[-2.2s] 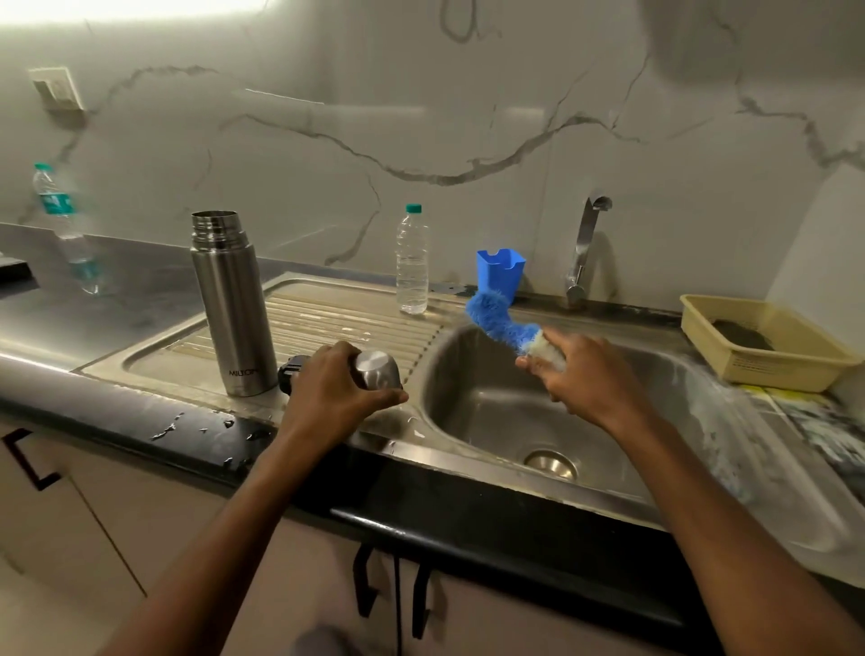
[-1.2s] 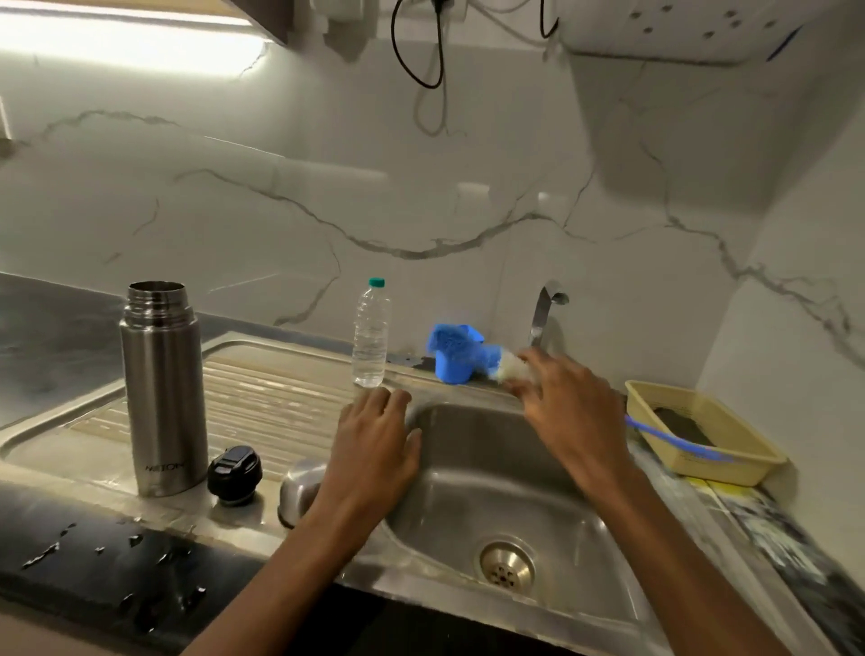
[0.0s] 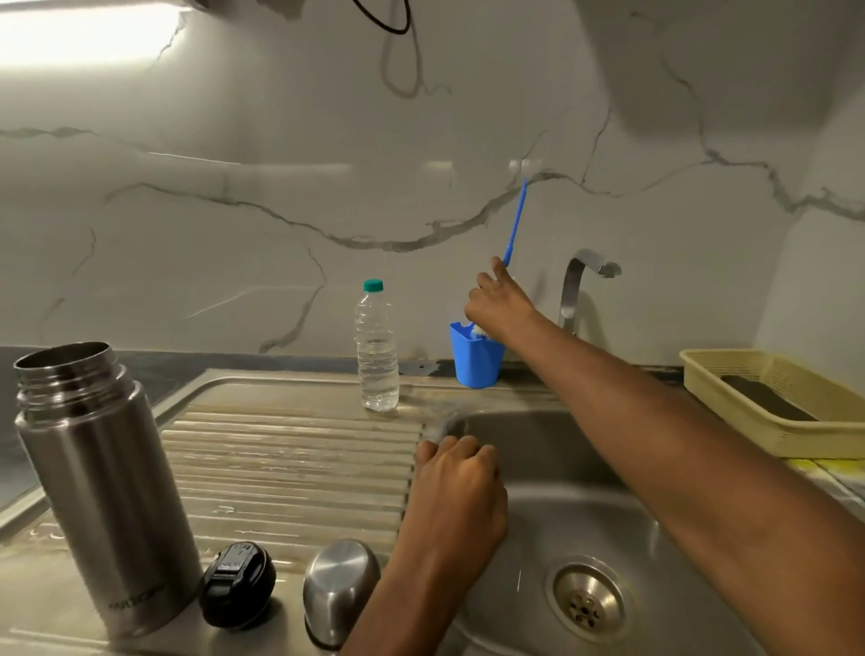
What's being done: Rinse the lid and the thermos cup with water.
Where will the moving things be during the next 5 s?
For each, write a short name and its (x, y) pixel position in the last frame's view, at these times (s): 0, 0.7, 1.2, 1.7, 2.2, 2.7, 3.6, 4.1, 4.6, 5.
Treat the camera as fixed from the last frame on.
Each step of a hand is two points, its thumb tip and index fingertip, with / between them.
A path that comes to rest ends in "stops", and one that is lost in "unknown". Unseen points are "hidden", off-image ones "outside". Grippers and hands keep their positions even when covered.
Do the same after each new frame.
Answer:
steel thermos cup lid: (341, 590) (341, 590) (351, 596) (363, 602) (552, 436) (552, 446) (556, 452) (555, 454) (557, 457) (566, 416)
left hand: (495, 474)/(500, 483) (483, 457)/(485, 465) (465, 525)/(422, 484) (365, 623)/(396, 547) (585, 446)/(548, 401) (579, 449)/(544, 416) (584, 456)/(545, 413) (583, 461)/(546, 417) (587, 463)/(550, 422) (591, 426)/(552, 388)
right hand: (495, 315)/(491, 310) (549, 348)/(531, 339) (574, 353)/(590, 353) (563, 395)/(564, 402) (595, 359)/(602, 363) (566, 332)/(574, 346) (559, 342)/(569, 351) (559, 346)/(559, 343) (565, 349)/(562, 343) (594, 395)/(585, 396)

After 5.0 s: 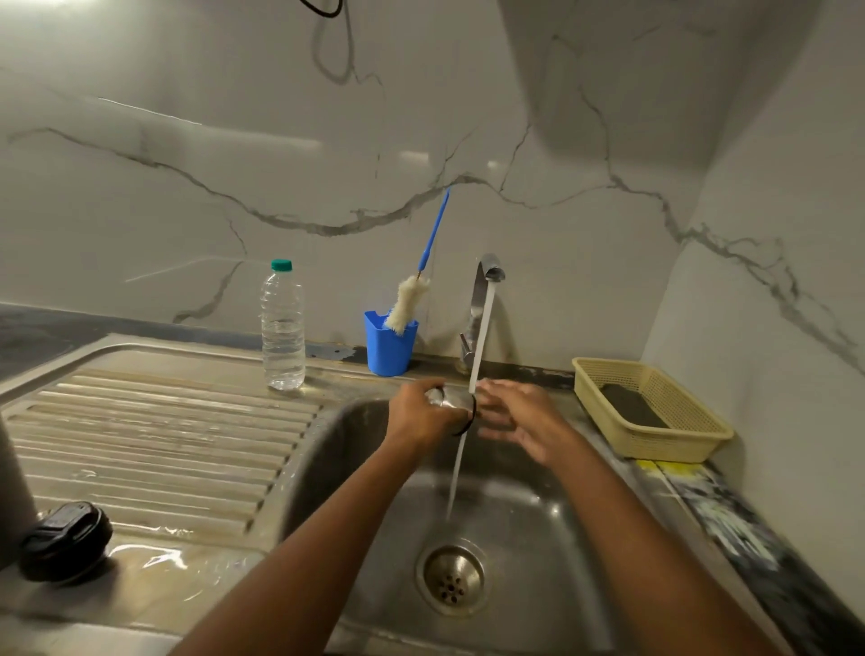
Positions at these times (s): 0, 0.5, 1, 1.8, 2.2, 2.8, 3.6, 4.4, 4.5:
steel thermos cup lid: (454, 406) (469, 399) (476, 400) (475, 407) (486, 412) (476, 411) (462, 406) (490, 411) (474, 400)
left hand: (469, 416)/(444, 379) (484, 420)/(460, 384) (494, 418)/(476, 398) (469, 381)/(471, 399) (484, 388)/(488, 406) (457, 378)/(479, 402) (444, 382)/(475, 426) (488, 400)/(490, 404) (486, 410)/(480, 393)
right hand: (479, 388)/(474, 390) (484, 399)/(474, 394) (489, 402)/(479, 387) (476, 394)/(475, 378) (488, 377)/(493, 378) (473, 381)/(469, 393) (463, 409)/(454, 400) (495, 361)/(478, 416) (501, 355)/(472, 412)

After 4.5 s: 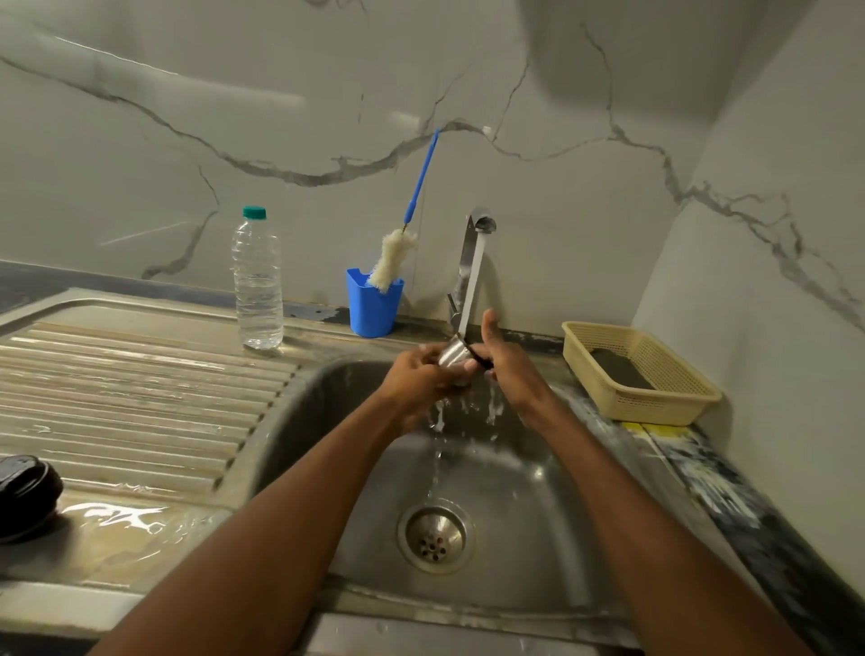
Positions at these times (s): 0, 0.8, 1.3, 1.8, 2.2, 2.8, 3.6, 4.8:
steel thermos cup lid: (459, 360) (452, 366) (457, 361) (442, 369) (403, 359) (370, 347) (178, 444) (133, 522)
black thermos stopper: (24, 496) (24, 496) (24, 496) (24, 496) (24, 496) (24, 496) (24, 496) (397, 369)
left hand: (472, 370)/(466, 354) (465, 387)/(462, 361) (470, 387)/(455, 334) (459, 389)/(434, 351) (410, 412)/(377, 325) (262, 394)/(281, 372) (61, 446)/(118, 403) (413, 386)/(380, 362)
right hand: (489, 312)/(457, 373) (460, 332)/(448, 378) (476, 365)/(456, 363) (453, 348)/(445, 361) (381, 364)/(409, 355) (335, 351)/(388, 362) (113, 466)/(184, 417) (369, 414)/(384, 350)

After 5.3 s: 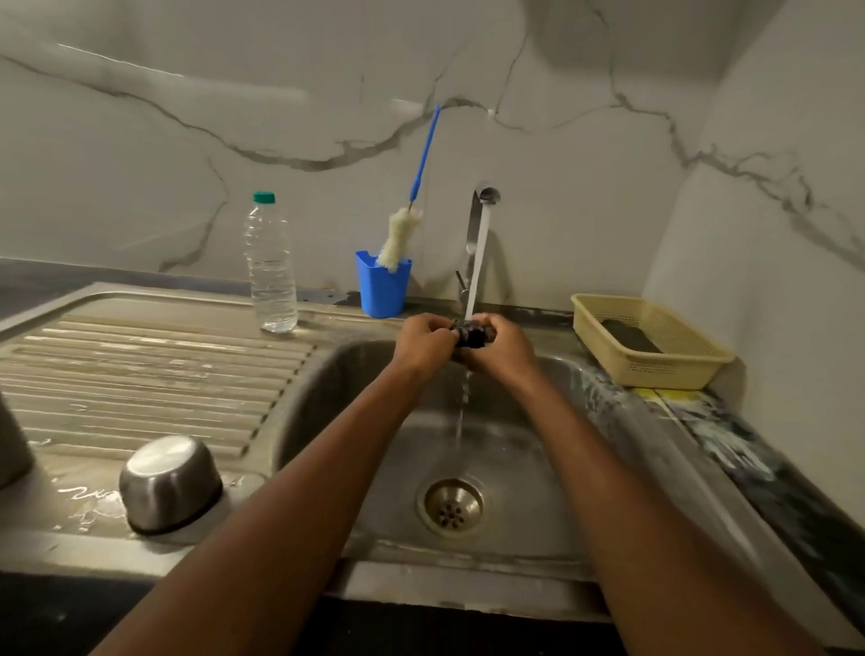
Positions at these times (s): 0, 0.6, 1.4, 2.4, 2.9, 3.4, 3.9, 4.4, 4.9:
black thermos stopper: (469, 334) (471, 339) (459, 330) (457, 345) (463, 337) (465, 338) (467, 343) (465, 349) (458, 349)
left hand: (451, 337)/(456, 328) (463, 354)/(465, 325) (469, 347)/(460, 311) (469, 361)/(466, 343) (461, 356)/(456, 321) (453, 343)/(466, 336) (449, 328)/(466, 335) (417, 336)/(434, 353) (437, 359)/(455, 357)
right hand: (446, 350)/(469, 320) (463, 353)/(474, 318) (474, 316)/(458, 331) (460, 335)/(468, 324) (472, 329)/(469, 329) (466, 336)/(469, 318) (456, 340)/(463, 327) (456, 366)/(462, 332) (450, 353)/(468, 333)

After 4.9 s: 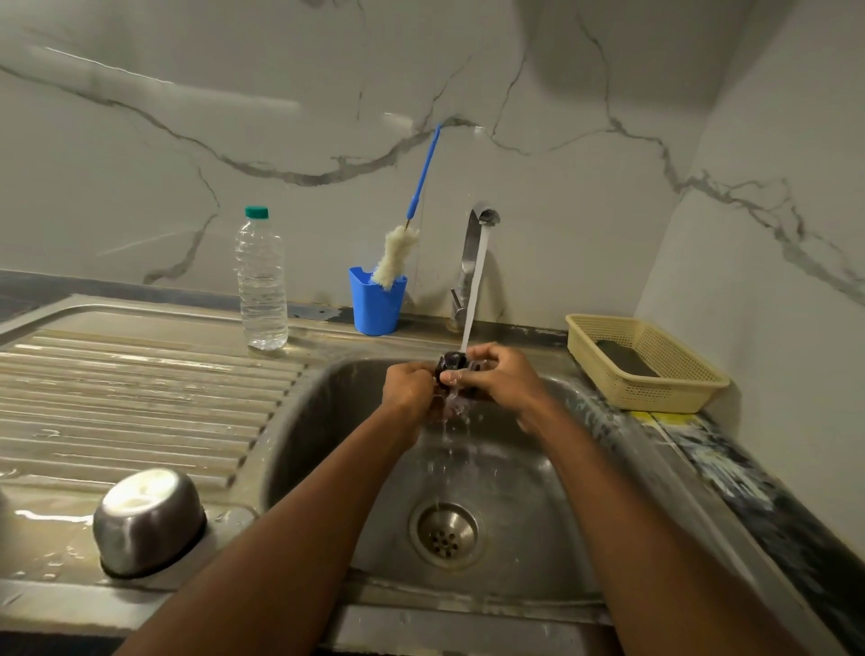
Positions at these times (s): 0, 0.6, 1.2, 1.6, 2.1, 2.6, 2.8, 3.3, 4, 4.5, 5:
black thermos stopper: (454, 371) (429, 359) (333, 364) (289, 333) (262, 330) (262, 366) (232, 323) (112, 409) (65, 491) (54, 497) (54, 497)
steel thermos body: hidden outside outside outside outside outside outside outside outside outside (359, 291)
left hand: (433, 381)/(451, 378) (372, 356)/(386, 346) (173, 371)/(204, 349) (78, 420)/(130, 394) (51, 442)/(95, 411) (43, 444)/(86, 413) (41, 450)/(85, 420) outside outside outside (392, 283)/(355, 296)
right hand: (446, 375)/(465, 354) (414, 381)/(429, 343) (294, 401)/(327, 341) (240, 361)/(288, 314) (216, 353)/(261, 309) (212, 403)/(256, 349) (173, 357)/(222, 314) (25, 467)/(95, 401) outside/(65, 414) (186, 393)/(239, 344) (370, 390)/(394, 323)

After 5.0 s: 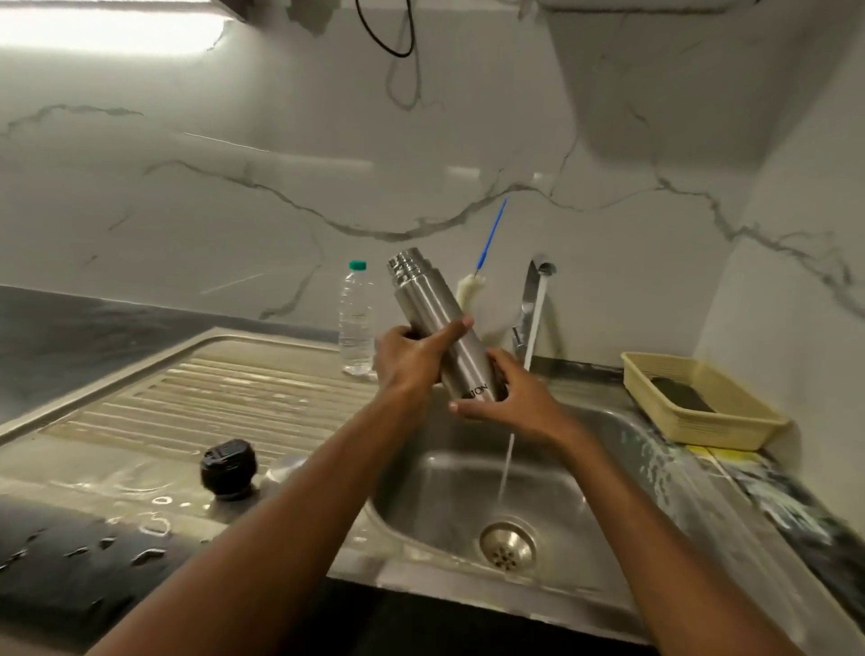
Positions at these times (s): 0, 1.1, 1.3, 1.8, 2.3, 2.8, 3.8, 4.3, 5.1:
steel thermos body: (445, 329) (538, 416) (531, 409) (528, 403) (525, 405) (531, 425) (515, 383) (513, 374) (501, 372)
left hand: (472, 323)/(441, 332) (562, 399)/(529, 379) (557, 392)/(524, 371) (555, 404)/(528, 367) (546, 380)/(519, 354) (524, 349)/(499, 355) (521, 351)/(496, 367) (534, 363)/(506, 378) (527, 369)/(482, 366)
right hand: (453, 406)/(470, 354) (533, 476)/(531, 449) (532, 465)/(531, 432) (528, 422)/(535, 380) (515, 430)/(527, 396) (531, 455)/(529, 411) (523, 437)/(542, 393) (515, 434)/(530, 392) (526, 423)/(539, 407)

